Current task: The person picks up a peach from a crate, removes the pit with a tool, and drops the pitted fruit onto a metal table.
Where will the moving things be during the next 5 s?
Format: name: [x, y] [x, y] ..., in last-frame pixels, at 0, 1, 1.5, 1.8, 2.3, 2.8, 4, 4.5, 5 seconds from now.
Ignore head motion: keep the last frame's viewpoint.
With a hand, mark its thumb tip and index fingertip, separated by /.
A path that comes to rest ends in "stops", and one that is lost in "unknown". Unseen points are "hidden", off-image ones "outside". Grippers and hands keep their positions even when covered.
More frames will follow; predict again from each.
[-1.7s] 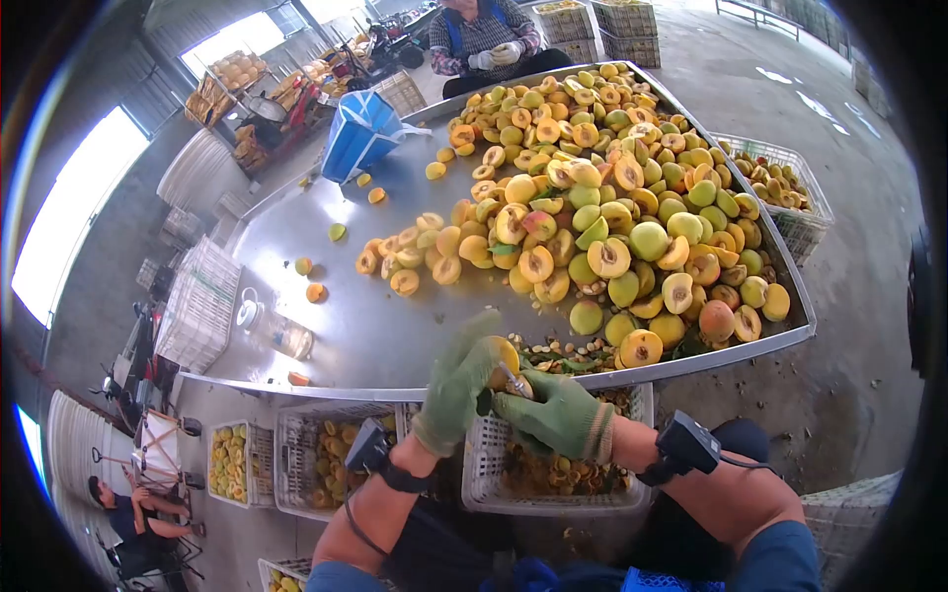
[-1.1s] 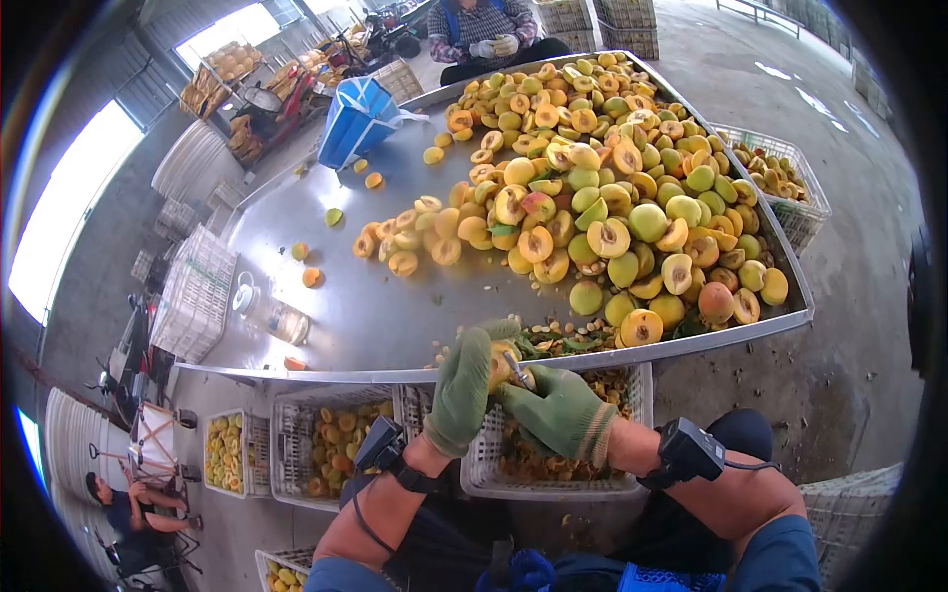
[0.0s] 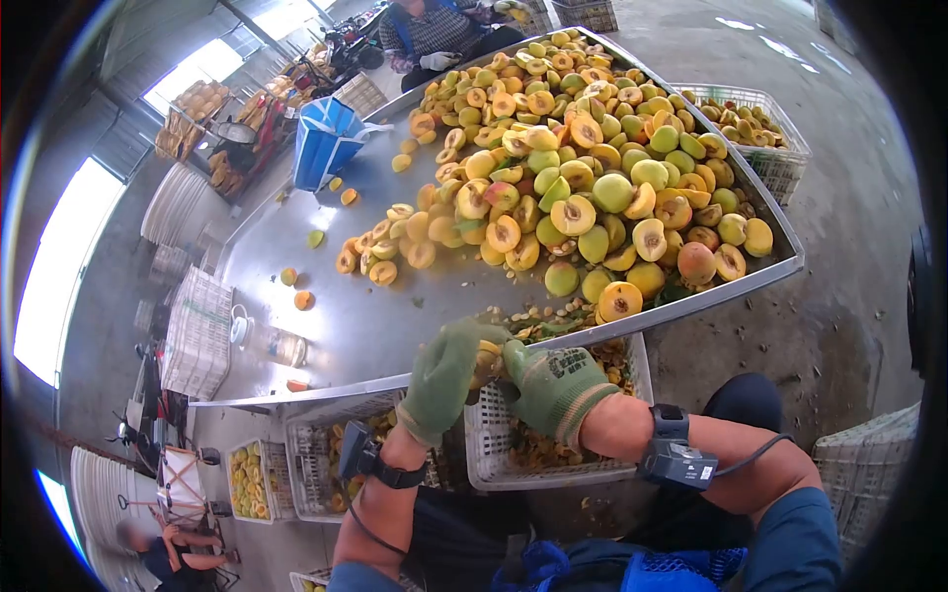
metal pitting tool: [504, 360] [498, 371] [498, 376] [499, 378] [498, 377] [512, 392] [536, 471] [553, 473] [523, 485]
yellow peach half: [486, 360] [493, 353] [486, 353] [489, 354] [497, 356] [497, 369] [525, 434] [444, 426] hidden
left hand: [465, 330]/[495, 331] [472, 326]/[497, 331] [451, 337]/[482, 328] [463, 345]/[484, 327] [473, 330]/[506, 337] [466, 354]/[499, 346] [509, 447]/[532, 394] [407, 402]/[470, 393] [347, 341]/[337, 337]
right hand: [502, 386]/[513, 360] [496, 393]/[502, 380] [490, 409]/[496, 423] [487, 407]/[496, 414] [495, 408]/[499, 408] [510, 428]/[529, 441] [529, 502]/[545, 520] [547, 441]/[553, 510] [512, 521]/[525, 517]

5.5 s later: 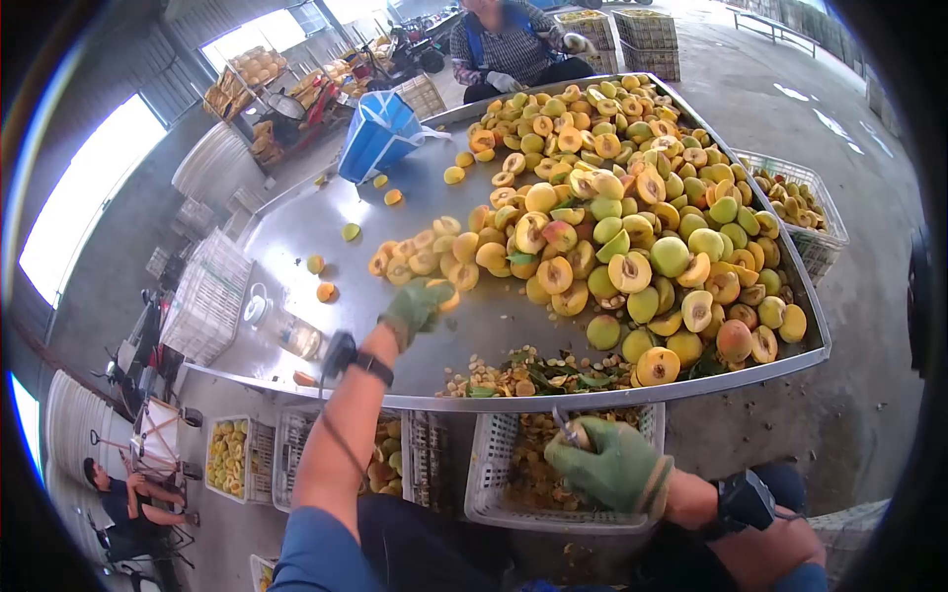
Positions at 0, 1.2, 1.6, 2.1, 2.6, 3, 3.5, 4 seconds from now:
metal pitting tool: [569, 431] hidden hidden hidden [545, 446] [567, 456] [568, 464] [578, 449]
yellow peach half: [443, 295] [545, 415] [544, 417] [543, 424] [549, 427] [562, 438] [564, 446] [569, 432]
left hand: [446, 292]/[451, 296] [530, 385]/[553, 385] [522, 386]/[548, 391] [522, 396]/[544, 397] [531, 412]/[545, 394] [552, 427]/[562, 411] [562, 441]/[570, 426] [548, 424]/[568, 382]
right hand: [552, 454]/[558, 462] [542, 447]/[552, 424] [544, 450]/[553, 431] [532, 457]/[536, 445] [536, 470]/[538, 468] [560, 489]/[565, 504] [559, 502]/[567, 512] [571, 484]/[579, 497]

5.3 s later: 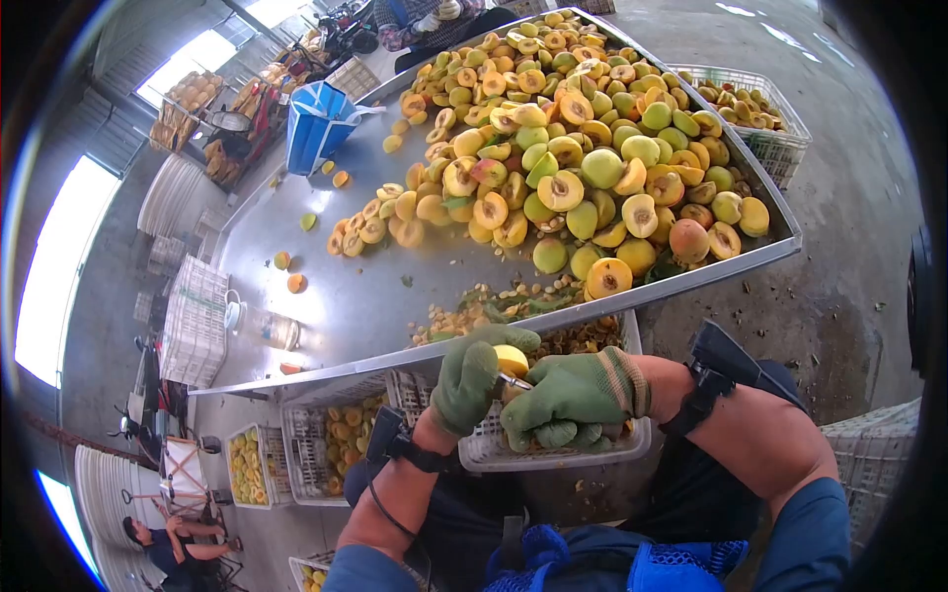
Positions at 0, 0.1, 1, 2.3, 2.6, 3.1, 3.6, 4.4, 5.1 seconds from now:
metal pitting tool: [515, 383] [511, 374] [520, 478] [495, 316] [498, 333] hidden hidden hidden [507, 373]
yellow peach half: hidden hidden hidden [463, 317] [467, 328] [486, 329] [483, 337] [485, 339] [504, 347]
left hand: [484, 344]/[522, 340] [466, 331]/[515, 331] [341, 412]/[321, 403] [433, 298]/[458, 279] [442, 313]/[474, 299] [457, 308]/[485, 301] [460, 323]/[478, 311] [480, 336]/[484, 303] [486, 334]/[496, 316]
right hand: [517, 421]/[527, 437] [510, 415]/[522, 437] [519, 512]/[535, 488] [482, 337]/[504, 330] [486, 354]/[505, 342] [491, 361]/[497, 340] [487, 375]/[500, 363] [502, 380]/[508, 368] [502, 395]/[511, 400]

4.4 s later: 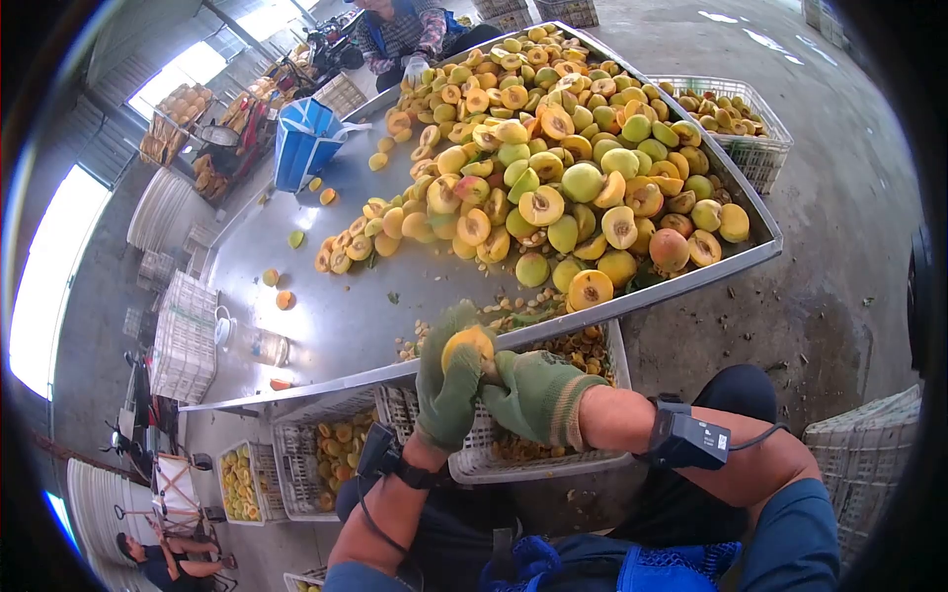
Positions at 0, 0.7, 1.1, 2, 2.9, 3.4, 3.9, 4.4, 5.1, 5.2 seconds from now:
metal pitting tool: hidden [492, 385] [488, 394] [480, 371] [472, 377] [481, 421] [511, 451] [571, 515] hidden hidden
yellow peach half: [468, 352] [486, 359] [478, 367] [472, 359] [472, 358] [450, 393] [385, 443] hidden hidden hidden
left hand: [463, 349]/[467, 317] [469, 347]/[479, 329] [470, 358]/[486, 339] [419, 338]/[479, 307] [431, 336]/[479, 311] [392, 366]/[462, 338] [381, 420]/[389, 419] [419, 435]/[417, 419] [433, 416]/[435, 405] [445, 413]/[447, 403]
right hand: [486, 391]/[492, 379] [487, 406]/[496, 410] [473, 418]/[494, 437] [473, 400]/[490, 435] [471, 402]/[478, 444] [490, 448]/[500, 485] [493, 478]/[507, 490] [578, 529]/[586, 517] [639, 425]/[641, 424] [639, 426]/[640, 424]

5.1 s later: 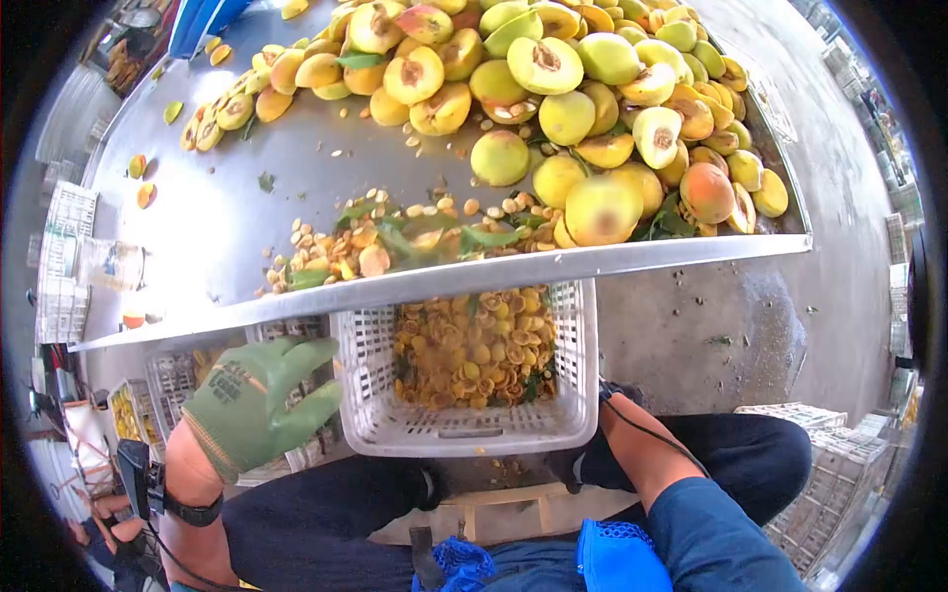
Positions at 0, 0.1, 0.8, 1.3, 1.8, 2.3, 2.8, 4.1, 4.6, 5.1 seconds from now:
metal pitting tool: hidden hidden hidden hidden hidden hidden hidden [420, 60] [452, 295] hidden
yellow peach half: hidden hidden hidden hidden hidden hidden hidden [289, 227] [396, 274] [452, 317]
white crate of peach pits: [468, 352] [468, 352] [468, 321] [474, 327] [475, 374] [480, 354] [473, 382] [490, 385] stops
left hand: [318, 400]/[320, 382] [339, 395]/[340, 378] [441, 461]/[432, 433] [453, 451]/[451, 443] [455, 511]/[450, 496] [475, 523]/[476, 503] [360, 435]/[335, 408] [265, 205]/[321, 129] [347, 207]/[420, 176] [422, 265]/[477, 276]
right hand: [571, 374]/[573, 372] [569, 373]/[571, 371] [602, 340]/[602, 329] [555, 471]/[552, 457] [593, 509]/[589, 492] [581, 491]/[566, 466] [587, 523]/[588, 502] [307, 138]/[367, 258] [430, 337]/[470, 312] [474, 364]/[496, 322]

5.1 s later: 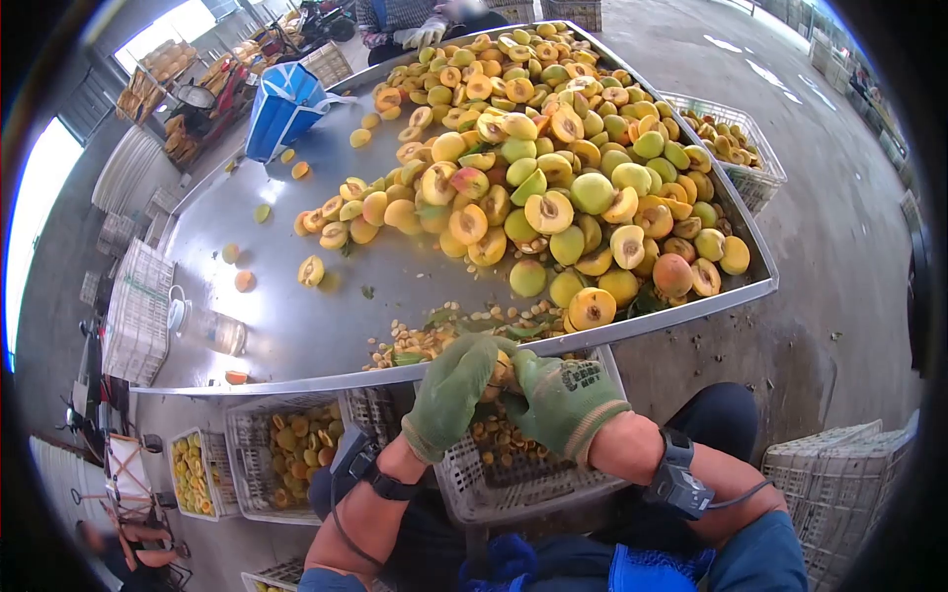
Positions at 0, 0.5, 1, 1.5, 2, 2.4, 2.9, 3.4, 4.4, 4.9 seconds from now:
metal pitting tool: hidden hidden hidden hidden hidden [525, 449] [526, 512] [521, 542] [479, 366] [502, 365]
yellow peach half: [499, 371] [508, 380] [507, 391] [511, 395] [516, 405] [532, 422] [522, 474] [349, 498] hidden hidden
yellow peach half: [311, 271] [311, 271] [311, 271] [311, 271] [311, 271] [311, 271] [311, 271] [311, 271] [434, 353] [492, 348]
left hand: [484, 346]/[511, 352] [499, 363]/[512, 364] [511, 400]/[514, 376] [508, 406]/[515, 381] [501, 387]/[512, 378] [523, 414]/[533, 393] [486, 464]/[527, 430] [365, 487]/[355, 469] [453, 375]/[443, 332] [477, 335]/[490, 324]
right hand: [511, 396]/[523, 376] [518, 409]/[524, 392] [516, 421]/[522, 402] [523, 427]/[525, 407] [504, 448]/[509, 436] [519, 483]/[523, 490] [516, 540]/[508, 557] [510, 560]/[517, 587] [460, 394]/[460, 384] [503, 385]/[514, 371]

